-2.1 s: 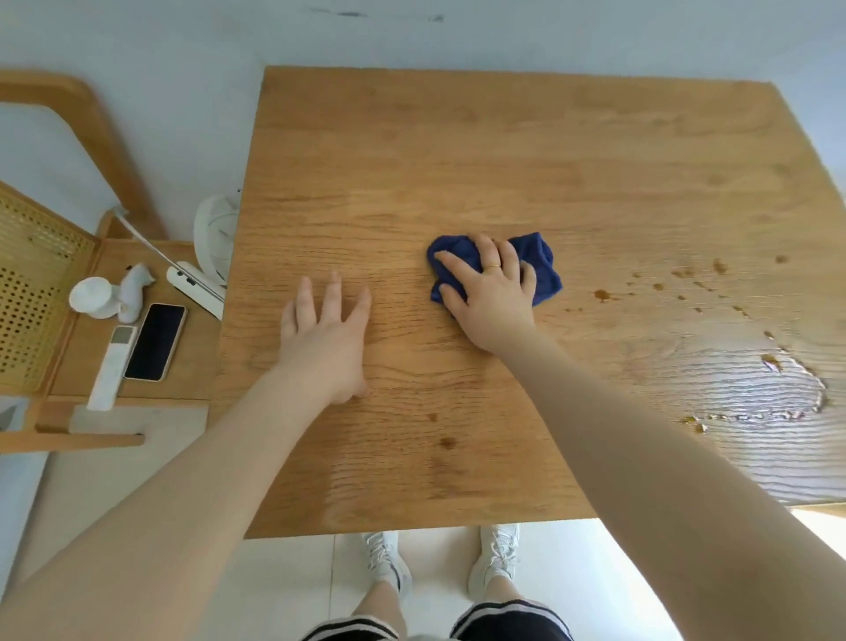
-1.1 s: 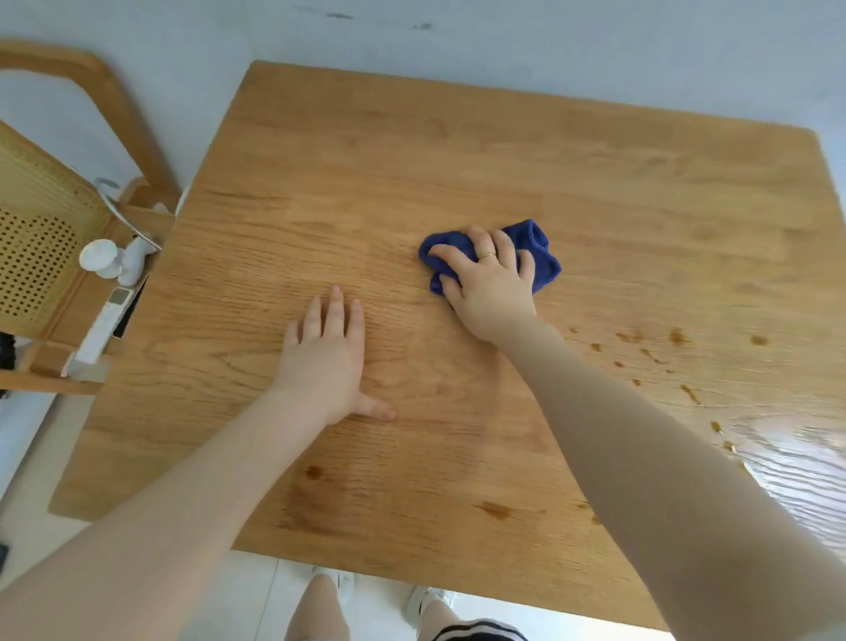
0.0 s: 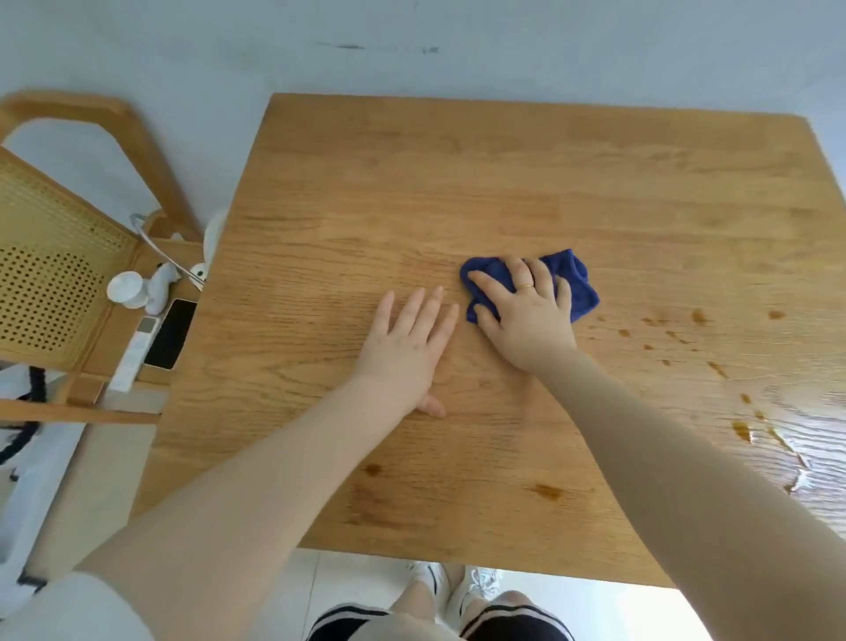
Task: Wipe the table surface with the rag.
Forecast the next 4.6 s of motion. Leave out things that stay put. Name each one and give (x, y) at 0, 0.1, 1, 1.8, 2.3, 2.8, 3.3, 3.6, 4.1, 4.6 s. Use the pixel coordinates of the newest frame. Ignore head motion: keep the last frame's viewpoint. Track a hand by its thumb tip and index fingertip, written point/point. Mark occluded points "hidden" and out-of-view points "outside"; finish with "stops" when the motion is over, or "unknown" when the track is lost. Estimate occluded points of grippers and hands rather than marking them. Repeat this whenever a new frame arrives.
blue rag: (529, 284) (528, 270) (539, 317) (581, 262) (612, 292) (631, 328) (682, 351) (688, 264) (722, 304) (740, 378)
left hand: (451, 406)/(450, 292) (450, 410)/(457, 290) (464, 397)/(453, 288) (509, 375)/(481, 284) (508, 376)/(481, 283) (523, 366)/(510, 277) (614, 394)/(571, 297) (612, 411)/(586, 306) stops
right hand: (475, 303)/(474, 275) (474, 282)/(475, 252) (493, 351)/(481, 322) (527, 276)/(524, 249) (558, 305)/(554, 282) (585, 347)/(571, 322) (632, 375)/(619, 342) (636, 274)/(634, 246) (667, 317)/(651, 289) (686, 391)/(667, 362)

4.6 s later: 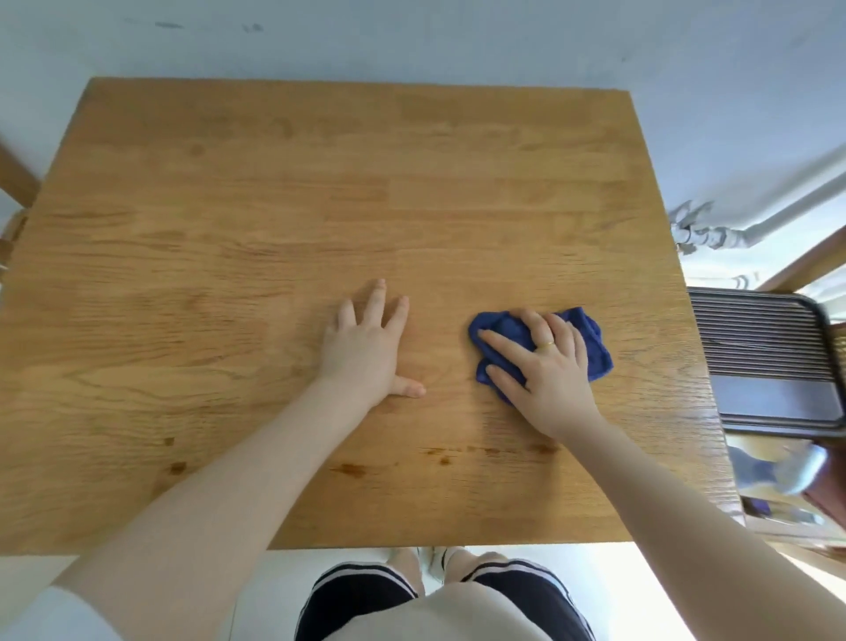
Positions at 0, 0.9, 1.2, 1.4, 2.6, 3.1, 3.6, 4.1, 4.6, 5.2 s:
blue rag: (539, 346) (611, 264) (621, 339) (644, 267) (680, 386) (639, 442) (580, 459) (528, 466) (504, 452) (457, 463)
left hand: (428, 387)/(406, 288) (456, 366)/(444, 290) (537, 379)/(510, 312) (556, 387)/(520, 309) (560, 382)/(526, 320) (464, 524)/(415, 408) (462, 517)/(392, 397) (459, 517)/(392, 398) (455, 516)/(390, 401) (360, 531)/(315, 419)
right hand: (491, 363)/(485, 336) (561, 259)/(561, 234) (586, 376)/(561, 345) (594, 277)/(586, 249) (635, 416)/(614, 379) (591, 473)/(571, 431) (538, 505)/(514, 463) (511, 533)/(474, 507) (482, 507)/(453, 480) (430, 527)/(404, 492)

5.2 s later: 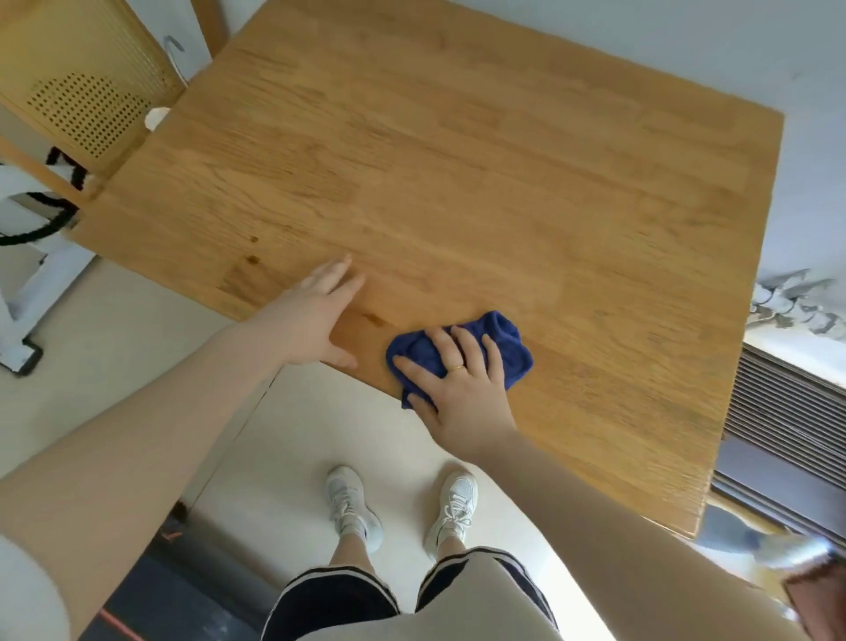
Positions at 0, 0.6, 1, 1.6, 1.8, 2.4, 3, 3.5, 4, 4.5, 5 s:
blue rag: (460, 355) (427, 347) (370, 298) (301, 297) (324, 311) (290, 278) (271, 247) (260, 237) (235, 217) (220, 183) (199, 140)
left hand: (362, 362)/(365, 265) (309, 333)/(327, 233) (301, 329)/(306, 229) (223, 312)/(180, 222) (221, 309)/(179, 222) (222, 309)/(183, 222) (216, 304)/(184, 217) (179, 314)/(174, 231) (124, 259)/(114, 177) (112, 252)/(117, 175) (83, 190)/(98, 158)
right hand: (415, 389)/(407, 359) (383, 385)/(372, 354) (342, 336)/(327, 309) (276, 342)/(258, 318) (298, 357)/(278, 332) (254, 315)/(251, 294) (230, 295)/(227, 267) (214, 273)/(216, 256) (179, 233)/(194, 211) (169, 187)/(195, 167) (150, 144)/(166, 126)

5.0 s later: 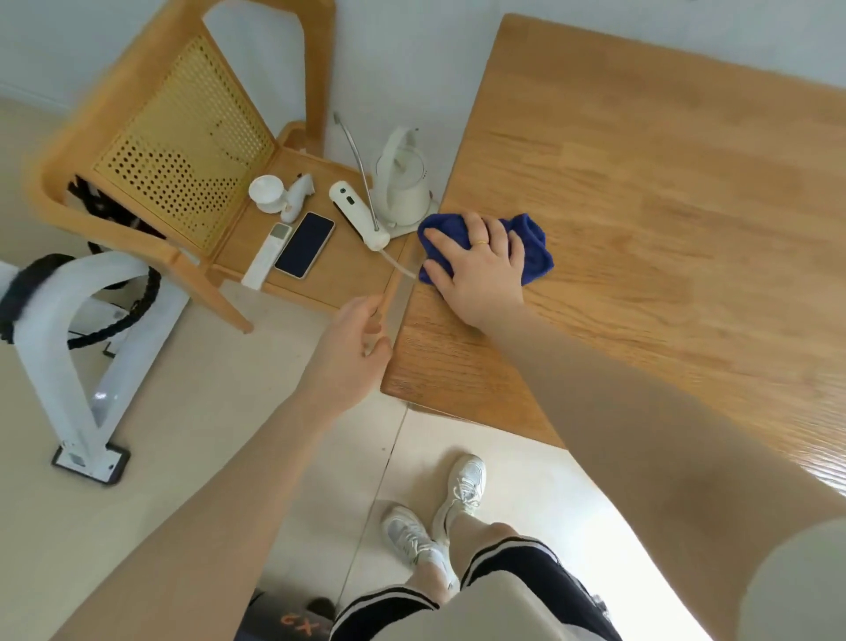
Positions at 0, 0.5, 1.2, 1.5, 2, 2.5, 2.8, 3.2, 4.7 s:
blue rag: (485, 247) (481, 248) (527, 326) (453, 378) (455, 377) (534, 226) (511, 107) (507, 81) (502, 114)
left hand: (386, 331)/(389, 287) (395, 279)/(403, 237) (381, 284)/(429, 246) (400, 317)/(451, 272) (398, 297)/(454, 276) (430, 213)/(399, 209) (434, 94)/(418, 105) (445, 11)/(459, 12) (473, 54)/(522, 21)
right hand: (429, 259)/(430, 232) (434, 274)/(426, 254) (468, 308)/(484, 288) (397, 366)/(416, 344) (397, 372)/(411, 343) (557, 192)/(540, 177) (529, 75)/(514, 61) (461, 107)/(465, 101) (468, 146)/(502, 87)

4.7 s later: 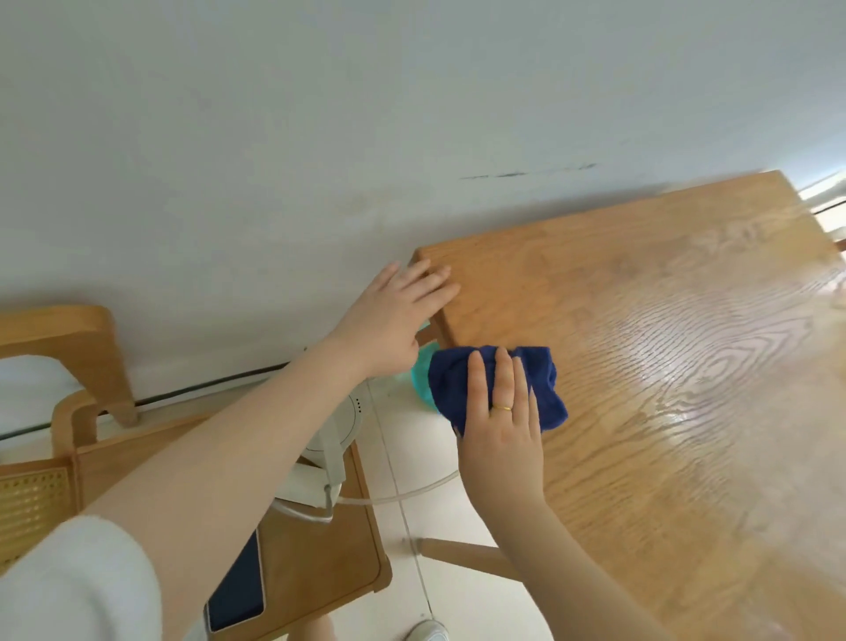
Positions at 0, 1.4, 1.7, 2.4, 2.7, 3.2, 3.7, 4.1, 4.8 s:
blue rag: (497, 387) (546, 534) outside (601, 637) outside outside outside outside outside
left hand: (413, 323)/(458, 267) (481, 513)/(535, 460) (484, 527)/(537, 464) (482, 543)/(536, 470) outside/(586, 558) outside outside outside/(738, 635) outside
right hand: (467, 429)/(482, 359) (515, 591)/(510, 581) outside/(550, 631) outside/(557, 601) outside outside outside outside/(824, 640) (818, 632)/outside

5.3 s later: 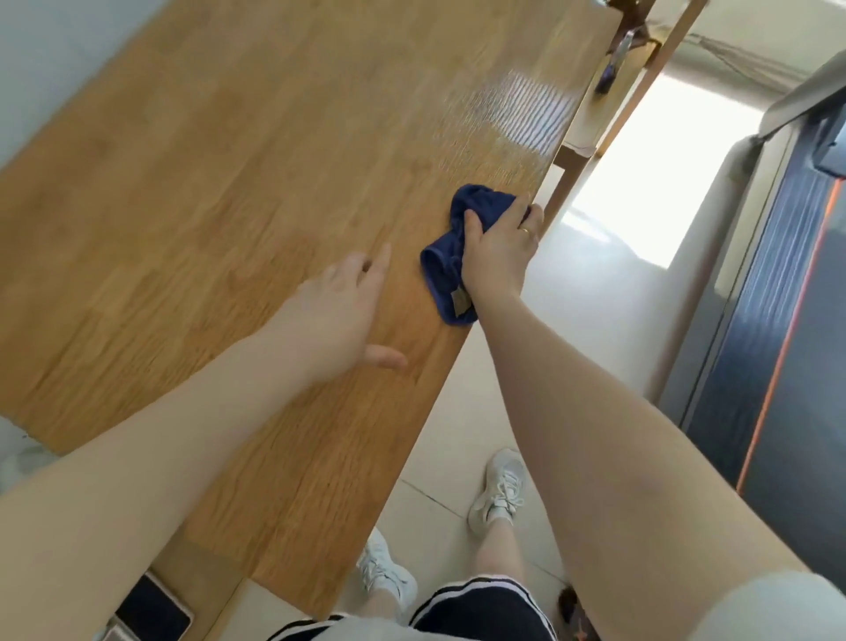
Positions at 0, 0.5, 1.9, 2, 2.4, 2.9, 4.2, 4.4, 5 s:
blue rag: (467, 251) (498, 199) (524, 163) (524, 164) (555, 100) (576, 47) (562, 1) (496, 14) (472, 4)
left hand: (415, 356)/(392, 234) (452, 312)/(448, 188) (500, 161)/(489, 72) (502, 164)/(500, 75) (534, 138)/(522, 49) (540, 138)/(529, 48) (509, 32)/outside (507, 38)/outside (510, 35)/outside
right hand: (473, 208)/(528, 193) (497, 159)/(541, 135) (514, 126)/(557, 97) (517, 128)/(552, 96) (537, 67)/(574, 37) (572, 15)/outside (547, 0)/outside (472, 1)/outside outside

